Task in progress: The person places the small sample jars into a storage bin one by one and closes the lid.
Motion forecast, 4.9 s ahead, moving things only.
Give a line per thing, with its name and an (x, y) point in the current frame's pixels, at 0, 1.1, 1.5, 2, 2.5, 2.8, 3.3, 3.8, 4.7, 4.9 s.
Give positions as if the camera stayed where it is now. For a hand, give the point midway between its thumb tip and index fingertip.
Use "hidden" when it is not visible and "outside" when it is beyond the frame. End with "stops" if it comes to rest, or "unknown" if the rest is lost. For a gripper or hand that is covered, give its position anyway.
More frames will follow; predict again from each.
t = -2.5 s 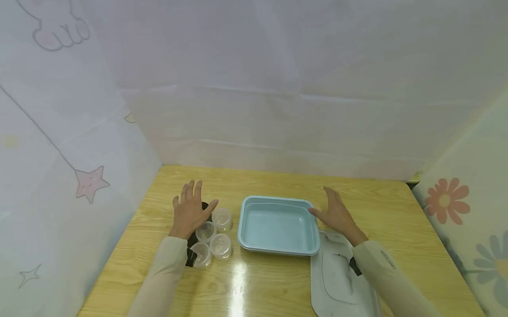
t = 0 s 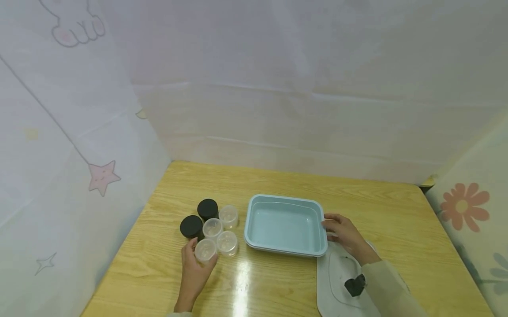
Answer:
small clear plastic jar: (206, 251) (206, 251) (204, 249) (203, 243) (210, 234) (219, 229) (233, 220) (249, 213) (292, 213) (297, 214)
left hand: (211, 249) (212, 251) (210, 248) (210, 241) (216, 233) (226, 227) (240, 216) (257, 209) (300, 212) (305, 214)

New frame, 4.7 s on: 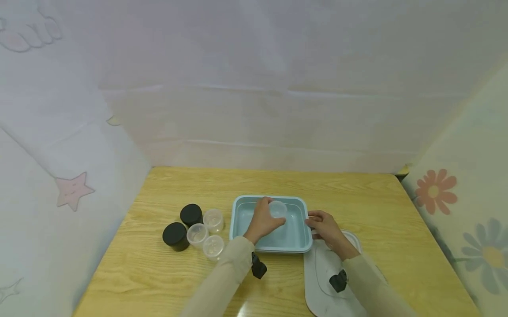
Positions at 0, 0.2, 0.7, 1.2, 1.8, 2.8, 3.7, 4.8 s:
small clear plastic jar: (277, 211) (282, 212) (291, 214) stops
left hand: (285, 210) (290, 212) (297, 214) (296, 213) (280, 198) (238, 198) (211, 227) (219, 245)

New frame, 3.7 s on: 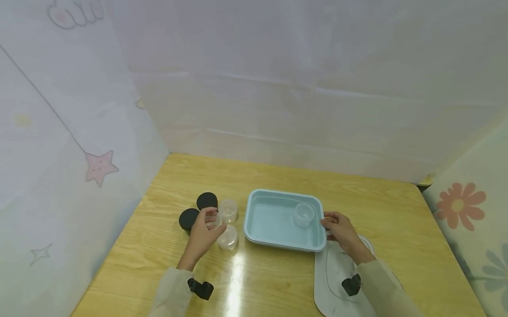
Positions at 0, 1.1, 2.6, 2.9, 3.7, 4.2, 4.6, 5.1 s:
small clear plastic jar: (229, 238) (229, 237) (231, 233) (229, 232) (228, 217) (249, 210) (264, 213) (282, 221)
left hand: (226, 217) (231, 235) (237, 233) (234, 232) (234, 215) (257, 209) (273, 212) (291, 222)

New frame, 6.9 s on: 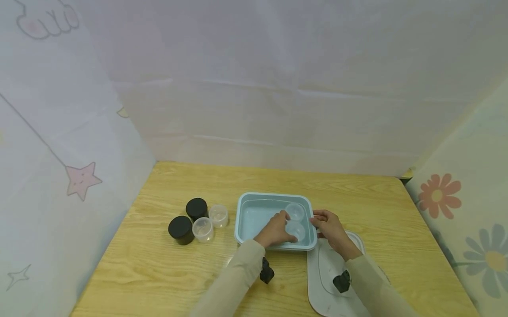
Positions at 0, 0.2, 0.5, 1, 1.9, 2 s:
left hand: (300, 232) (299, 231) (295, 225) (273, 213) (236, 210) (227, 212)

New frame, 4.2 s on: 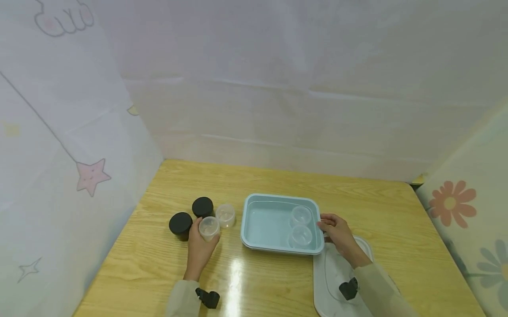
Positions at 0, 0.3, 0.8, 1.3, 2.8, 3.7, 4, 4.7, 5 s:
small clear plastic jar: (210, 228) (209, 228) (209, 228) (209, 228) (221, 211) (250, 203) (259, 200) (279, 211) (281, 214)
left hand: (214, 227) (214, 227) (215, 227) (215, 227) (226, 209) (256, 201) (266, 198) (287, 210) (288, 214)

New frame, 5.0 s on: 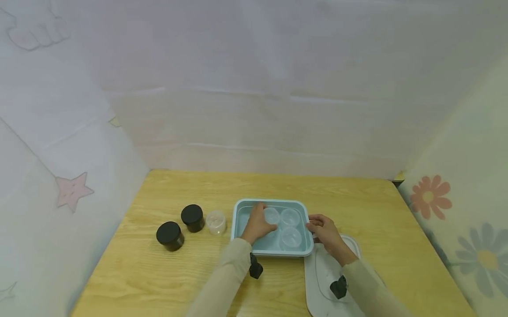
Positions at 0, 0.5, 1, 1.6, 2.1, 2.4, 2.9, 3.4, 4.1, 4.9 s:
small clear plastic jar: (217, 223) (217, 223) (217, 223) (217, 223) (217, 223) (217, 223) (217, 223) (218, 220) (217, 221) (217, 209)
left hand: (278, 216) (278, 216) (266, 206) (243, 201) (233, 204) (228, 208) (226, 212) (225, 217) (224, 218) (224, 206)

